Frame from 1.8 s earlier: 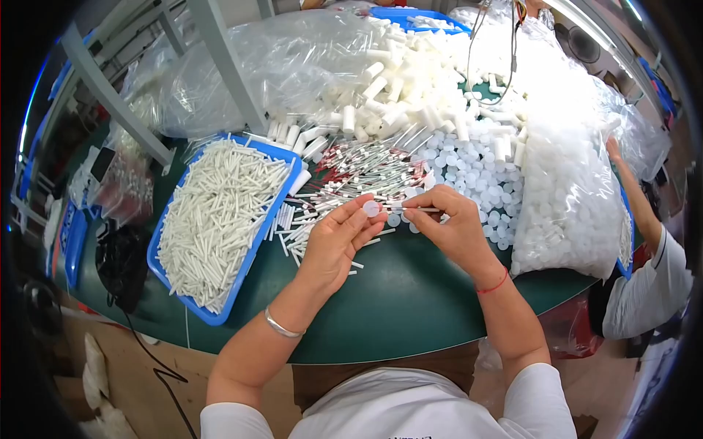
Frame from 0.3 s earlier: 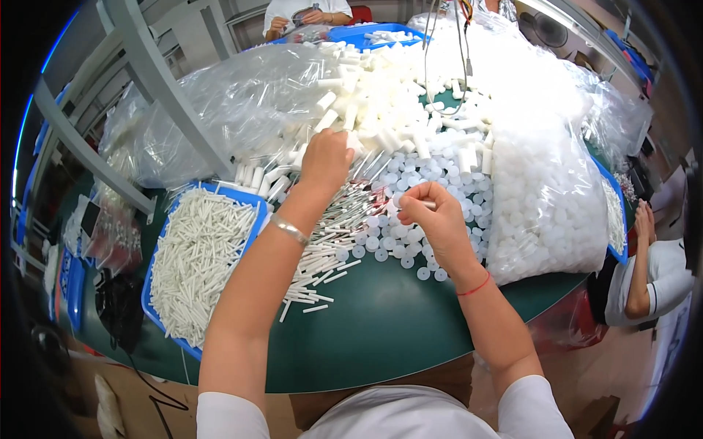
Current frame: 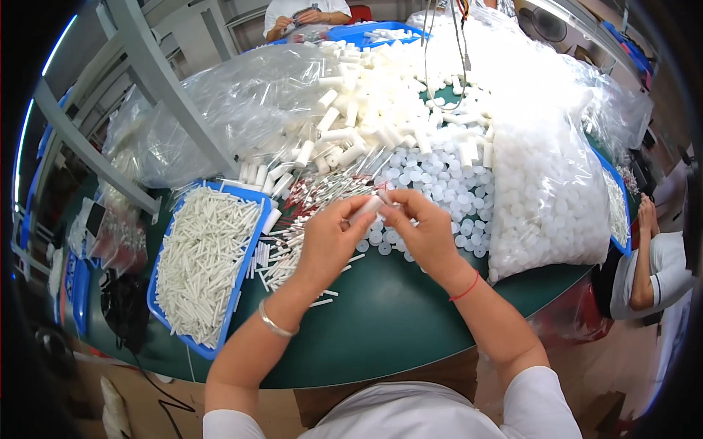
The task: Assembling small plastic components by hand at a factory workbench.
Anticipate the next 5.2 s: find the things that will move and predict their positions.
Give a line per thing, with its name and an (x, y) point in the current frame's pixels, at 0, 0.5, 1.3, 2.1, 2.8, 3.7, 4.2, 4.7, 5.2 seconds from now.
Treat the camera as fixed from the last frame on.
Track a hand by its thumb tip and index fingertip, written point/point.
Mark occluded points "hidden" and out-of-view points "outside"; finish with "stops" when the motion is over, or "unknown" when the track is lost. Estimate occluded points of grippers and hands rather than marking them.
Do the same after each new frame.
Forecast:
thin white rod with wires: (386, 199) (353, 229) hidden hidden hidden hidden hidden hidden hidden
white foam cylinder: (366, 210) (347, 244) (384, 209) (345, 268) hidden (331, 262) (389, 302) hidden hidden
clear plastic tube: hidden hidden hidden (342, 269) hidden (331, 264) (389, 304) hidden hidden
left hand: (368, 213)/(364, 197) (344, 237)/(346, 223) (361, 165)/(363, 144) (358, 263)/(349, 261) (344, 255)/(354, 279) (323, 233)/(346, 256) (361, 258)/(378, 271) (357, 260)/(355, 258) (356, 261)/(356, 253)
right hand: (385, 210)/(387, 202) (374, 235)/(369, 225) (382, 216)/(390, 202) (357, 272)/(344, 251) (347, 279)/(331, 258) (346, 270)/(334, 236) (398, 323)/(390, 274) (489, 378)/(496, 363) (389, 224)/(387, 219)

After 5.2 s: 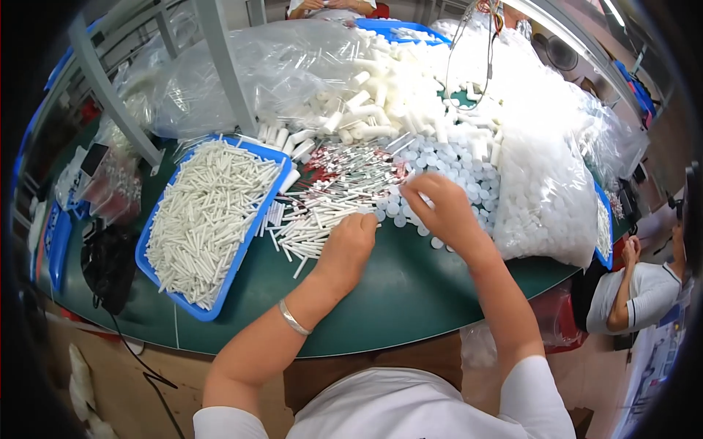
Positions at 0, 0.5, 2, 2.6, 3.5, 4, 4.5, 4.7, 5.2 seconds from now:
translucent round cap: hidden hidden hidden (375, 206) (375, 210) (379, 216) (381, 210) (398, 193) (434, 175)
thin white rod with wires: hidden hidden hidden (426, 189) (418, 199) (413, 207) (406, 208) (422, 194) (410, 195)
left hand: (369, 232)/(370, 224) (368, 219)/(369, 214) (378, 214)/(377, 198) (371, 208)/(375, 199) (370, 213)/(371, 202) (372, 213)/(375, 209) (379, 216)/(376, 207) (394, 193)/(393, 187) (381, 138)/(377, 125)
right hand: (409, 197)/(408, 193) (382, 172)/(384, 171) (413, 201)/(416, 195) (418, 197)/(412, 189) (406, 208)/(405, 200) (403, 213)/(401, 205) (392, 212)/(386, 211) (411, 195)/(404, 195) (439, 172)/(432, 173)

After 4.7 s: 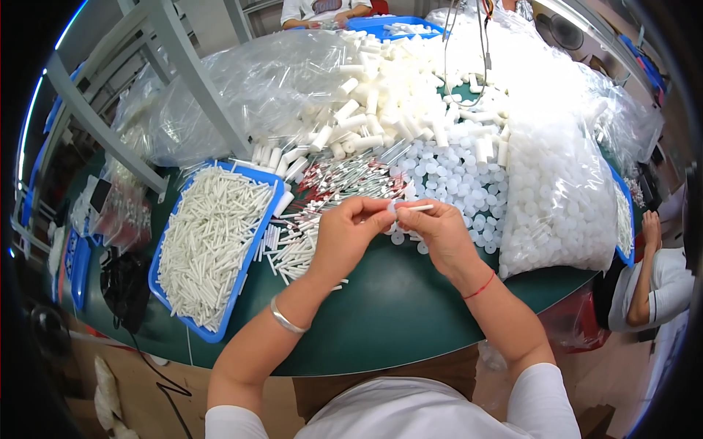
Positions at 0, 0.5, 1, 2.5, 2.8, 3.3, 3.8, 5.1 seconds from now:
translucent round cap: (392, 209) (431, 186) hidden hidden hidden hidden hidden hidden
thin white rod with wires: (418, 209) (404, 211) (389, 213) hidden hidden hidden hidden hidden
white foam cylinder: hidden hidden (374, 224) (381, 227) (400, 212) (380, 228) (356, 253) (366, 272)
clear plastic tube: hidden hidden hidden hidden (316, 159) (352, 232) (352, 254) (366, 272)
left hand: (387, 210)/(388, 202) (374, 147)/(369, 134) (381, 231)/(375, 219) (326, 168)/(325, 151) (326, 169)/(323, 154) (355, 243)/(357, 214) (370, 258)/(362, 247) (362, 240)/(375, 271)
right hand: (405, 211)/(399, 210) (435, 183)/(429, 183) (394, 223)/(391, 211) (383, 241)/(384, 221) (395, 227)/(397, 206) (385, 241)/(379, 216) (379, 261)/(363, 243) (373, 248)/(339, 247)

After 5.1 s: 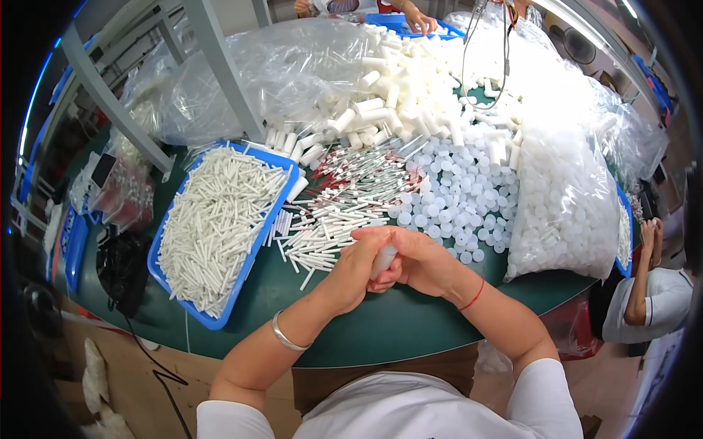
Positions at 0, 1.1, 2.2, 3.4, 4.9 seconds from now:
white foam cylinder: (383, 261) (475, 282) hidden hidden hidden
clear plastic tube: (383, 261) (475, 285) hidden hidden hidden
translucent round cap: hidden hidden hidden (374, 216) (398, 211)
left hand: (381, 229)/(392, 261) (347, 211)/(346, 213) (344, 215)/(345, 199) (369, 222)/(374, 205) (383, 231)/(382, 210)
right hand: (394, 237)/(356, 235) (466, 315)/(469, 251) (469, 323)/(466, 309) (410, 228)/(408, 219) (405, 218)/(405, 221)

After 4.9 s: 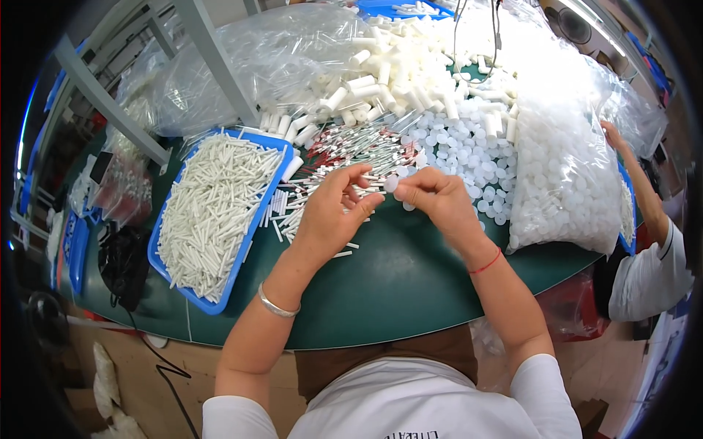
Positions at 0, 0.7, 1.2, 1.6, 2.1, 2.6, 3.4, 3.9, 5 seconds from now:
translucent round cap: (391, 184) (415, 176) (396, 188) (390, 198) (420, 178) (443, 166) hidden hidden hidden
thin white rod with wires: hidden (391, 193) (393, 188) (394, 185) (396, 180) (438, 154) (384, 200) (385, 230) hidden
white foam cylinder: hidden hidden hidden hidden hidden (358, 82) (375, 221) (369, 240) (375, 246)
left hand: (377, 205)/(374, 184) (376, 205)/(378, 199) (379, 207)/(380, 201) (373, 208)/(372, 201) (374, 125)/(372, 120) (364, 105)/(364, 92) (374, 217)/(374, 207) (366, 240)/(369, 229) (370, 238)/(368, 216)
right hand: (398, 191)/(399, 195) (406, 180)/(400, 184) (388, 201)/(382, 191) (388, 207)/(385, 192) (415, 188)/(417, 172) (439, 168)/(433, 161) (393, 210)/(386, 196) (387, 235)/(385, 222) (387, 255)/(373, 227)

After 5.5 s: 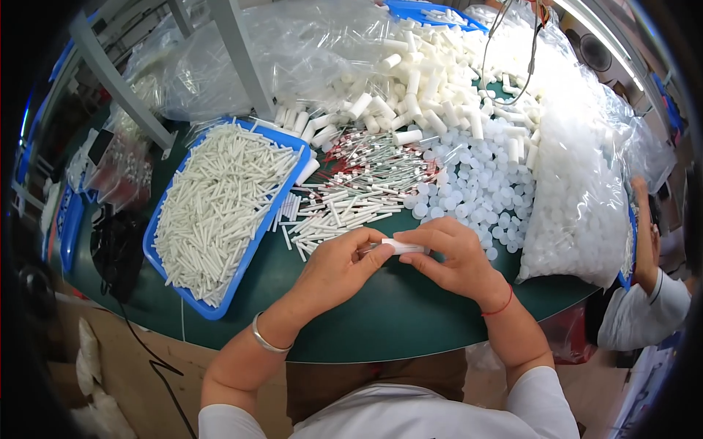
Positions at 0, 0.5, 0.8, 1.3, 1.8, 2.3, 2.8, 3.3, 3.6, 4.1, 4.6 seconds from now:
white foam cylinder: (404, 247) (383, 269) (382, 269) (380, 270) (400, 355) (432, 342) (446, 366) (499, 372) hidden hidden hidden
clear plastic tube: (370, 249) (379, 270) (379, 270) (380, 271) (400, 356) (431, 344) (445, 367) (498, 373) hidden hidden hidden
left hand: (388, 251)/(382, 245) (406, 269)/(389, 275) (392, 250)/(402, 258) (394, 230)/(401, 255) (419, 309)/(419, 340) (448, 305)/(452, 344) (456, 326)/(470, 357) (442, 299)/(446, 286) (370, 254)/(372, 247) (362, 253)/(373, 244) (373, 235)/(375, 224)
right hand: (408, 259)/(403, 238) (392, 282)/(386, 253) (398, 273)/(391, 249) (389, 260)/(349, 226) (451, 347)/(396, 335) (473, 363)/(475, 293) (444, 387)/(468, 361) (490, 381)/(504, 361) (483, 378)/(492, 366) (417, 169)/(420, 172) (415, 166)/(415, 166)

